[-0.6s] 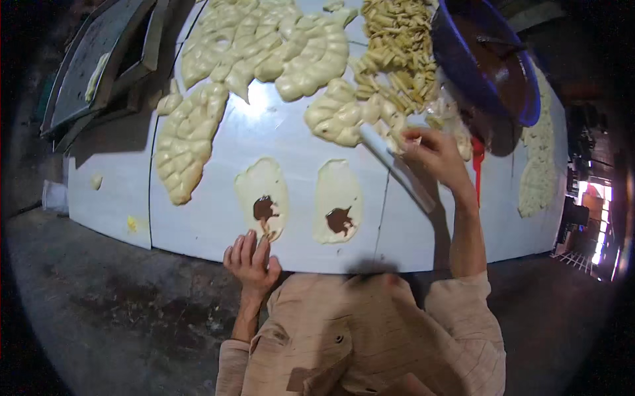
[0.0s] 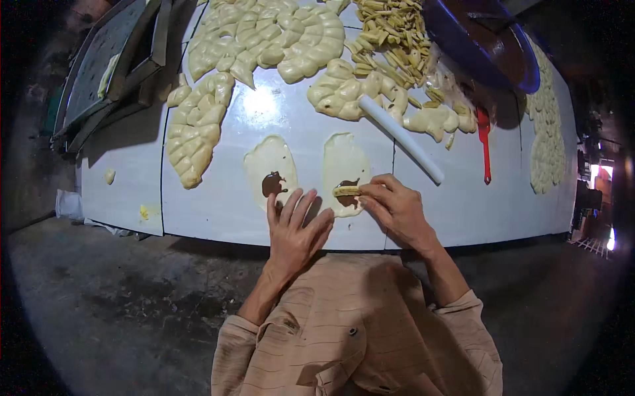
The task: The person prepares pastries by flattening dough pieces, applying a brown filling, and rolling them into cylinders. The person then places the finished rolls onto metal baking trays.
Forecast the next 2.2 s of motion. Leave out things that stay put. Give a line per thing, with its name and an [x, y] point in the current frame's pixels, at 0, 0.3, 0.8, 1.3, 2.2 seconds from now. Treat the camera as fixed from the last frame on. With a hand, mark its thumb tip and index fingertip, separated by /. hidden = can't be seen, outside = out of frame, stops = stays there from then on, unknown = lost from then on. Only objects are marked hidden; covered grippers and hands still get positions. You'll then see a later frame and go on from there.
left hand: [325, 225]/[327, 211] [333, 219]/[335, 208] [330, 206]/[328, 197] [319, 193]/[328, 179] [329, 183]/[330, 172]
right hand: [362, 203]/[360, 190] [358, 203]/[352, 189] [366, 204]/[368, 198] [369, 194]/[364, 180] [358, 184]/[356, 170]

